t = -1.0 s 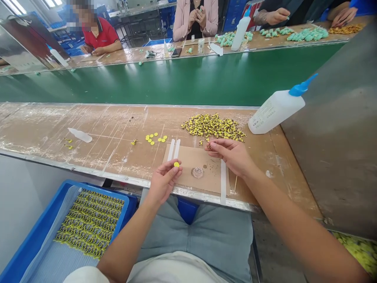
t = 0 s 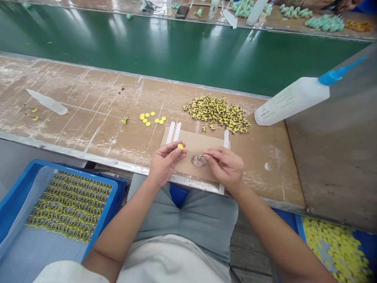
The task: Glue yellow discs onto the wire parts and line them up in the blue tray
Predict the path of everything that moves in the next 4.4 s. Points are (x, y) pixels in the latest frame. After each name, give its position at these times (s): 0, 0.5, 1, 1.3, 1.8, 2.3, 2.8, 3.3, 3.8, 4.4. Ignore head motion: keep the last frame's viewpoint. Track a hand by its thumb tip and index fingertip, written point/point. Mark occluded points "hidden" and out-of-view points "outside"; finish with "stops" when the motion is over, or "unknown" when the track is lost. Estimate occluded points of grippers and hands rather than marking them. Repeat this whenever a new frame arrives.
yellow disc: (180, 146) (181, 147) (181, 147) (180, 147) (180, 147) (180, 147) (187, 163) (193, 172) stops
yellow and black wire part: (203, 156) (202, 157) (202, 157) (205, 154) (202, 156) (204, 156) (212, 160) (201, 171) (199, 172) (196, 172)
left hand: (182, 149)/(180, 142) (182, 150)/(180, 142) (182, 150)/(181, 143) (182, 150)/(180, 142) (181, 150)/(180, 143) (182, 150)/(180, 142) (190, 166)/(188, 156) (192, 178)/(193, 165) stops
right hand: (207, 155)/(203, 154) (206, 156)/(202, 155) (205, 157)/(202, 155) (210, 154)/(207, 149) (208, 156)/(203, 152) (208, 156)/(205, 153) (217, 160)/(216, 156) (208, 171)/(208, 167) (205, 172)/(205, 169) (203, 172)/(203, 167)

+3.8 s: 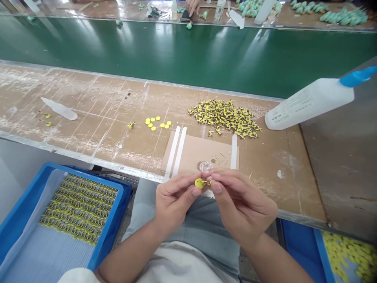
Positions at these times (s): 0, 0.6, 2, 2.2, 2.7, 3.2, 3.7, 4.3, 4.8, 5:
yellow disc: (199, 183) (198, 182) (198, 184) (197, 184) (190, 183) (162, 177) (151, 172) (146, 167) (124, 156) (115, 152)
yellow and black wire part: (206, 183) (204, 183) (201, 184) (200, 183) (193, 182) (166, 177) (155, 171) (150, 166) (129, 154) (120, 151)
left hand: (199, 189)/(201, 175) (198, 188)/(200, 175) (200, 190)/(200, 176) (198, 190)/(199, 176) (192, 188)/(192, 175) (168, 182)/(167, 170) (156, 174)/(159, 166) (152, 171)/(153, 165) (133, 161)/(128, 153) (126, 157)/(121, 149)
right hand: (214, 183)/(213, 181) (210, 183)/(211, 179) (208, 185)/(207, 184) (207, 185)/(206, 184) (198, 182)/(196, 179) (173, 176)/(168, 174) (158, 169)/(156, 167) (149, 163)/(154, 161) (124, 150)/(135, 149) (115, 145)/(126, 146)

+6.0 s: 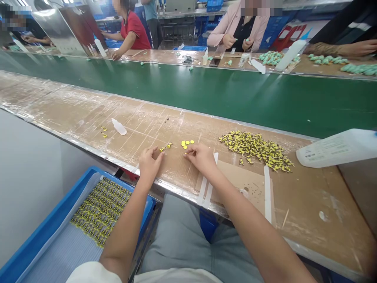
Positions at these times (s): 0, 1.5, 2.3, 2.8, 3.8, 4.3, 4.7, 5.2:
yellow disc: (163, 149) (170, 152) stops
yellow disc: (186, 153) (216, 198) (220, 181) (223, 182) (223, 182) (222, 182) (225, 188) (243, 198)
yellow and black wire part: (242, 162) (238, 159) (254, 174) (249, 191) (251, 191) (250, 191) (260, 193) (255, 199)
left hand: (163, 153)/(159, 149) (218, 202)/(211, 193) (224, 186)/(217, 177) (226, 185)/(222, 178) (226, 185)/(221, 178) (225, 185)/(221, 178) (228, 190)/(223, 182) (243, 199)/(240, 191)
right hand: (186, 156)/(187, 155) (238, 160)/(240, 159) (256, 177)/(256, 174) (254, 192)/(255, 189) (255, 192)/(255, 188) (254, 191)/(251, 188) (266, 194)/(269, 190) (263, 200)/(266, 196)

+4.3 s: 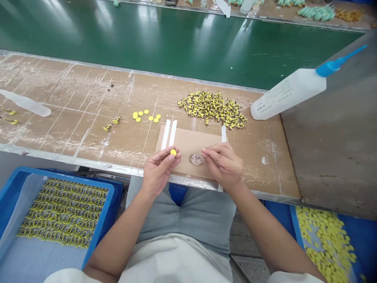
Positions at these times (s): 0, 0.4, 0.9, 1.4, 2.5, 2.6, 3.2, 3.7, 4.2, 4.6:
yellow disc: (173, 153) (175, 158) (188, 165) (190, 168) stops
yellow and black wire part: (201, 155) (210, 155) (199, 163) (199, 166) (194, 172) stops
left hand: (175, 155)/(173, 147) (176, 160)/(175, 152) (188, 166)/(188, 158) (192, 174)/(189, 161) (189, 174)/(190, 164) stops
right hand: (205, 154)/(200, 152) (215, 154)/(217, 150) (206, 163)/(207, 158) (205, 164)/(206, 160) (200, 171)/(203, 167) (201, 171)/(203, 167) (200, 170)/(203, 167) (200, 170)/(202, 168) (199, 171)/(202, 169) (197, 171)/(199, 169)

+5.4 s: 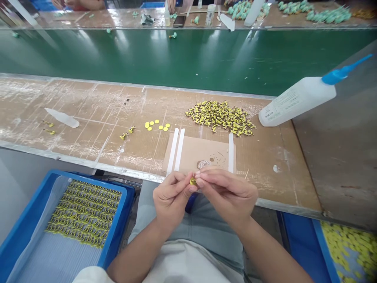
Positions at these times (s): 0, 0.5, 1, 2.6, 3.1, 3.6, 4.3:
yellow disc: (193, 182) (161, 174) (131, 170) hidden hidden hidden hidden
yellow and black wire part: (195, 180) (163, 173) (134, 169) hidden hidden hidden hidden
left hand: (194, 186)/(192, 174) (165, 179)/(162, 167) (136, 175)/(133, 163) (42, 242)/(44, 243) (39, 240)/(39, 243) (25, 246)/(30, 246) (121, 143)/(119, 135)
right hand: (199, 181)/(201, 180) (167, 173)/(165, 172) (135, 168)/(134, 164) unknown

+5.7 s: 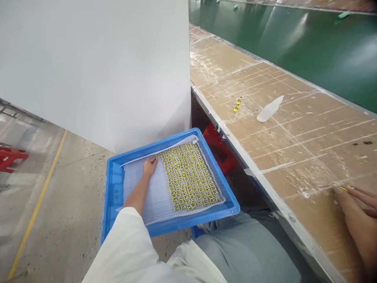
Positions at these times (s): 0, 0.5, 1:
left hand: (157, 158)/(156, 157) (157, 157)/(156, 157) (192, 180)/(192, 174)

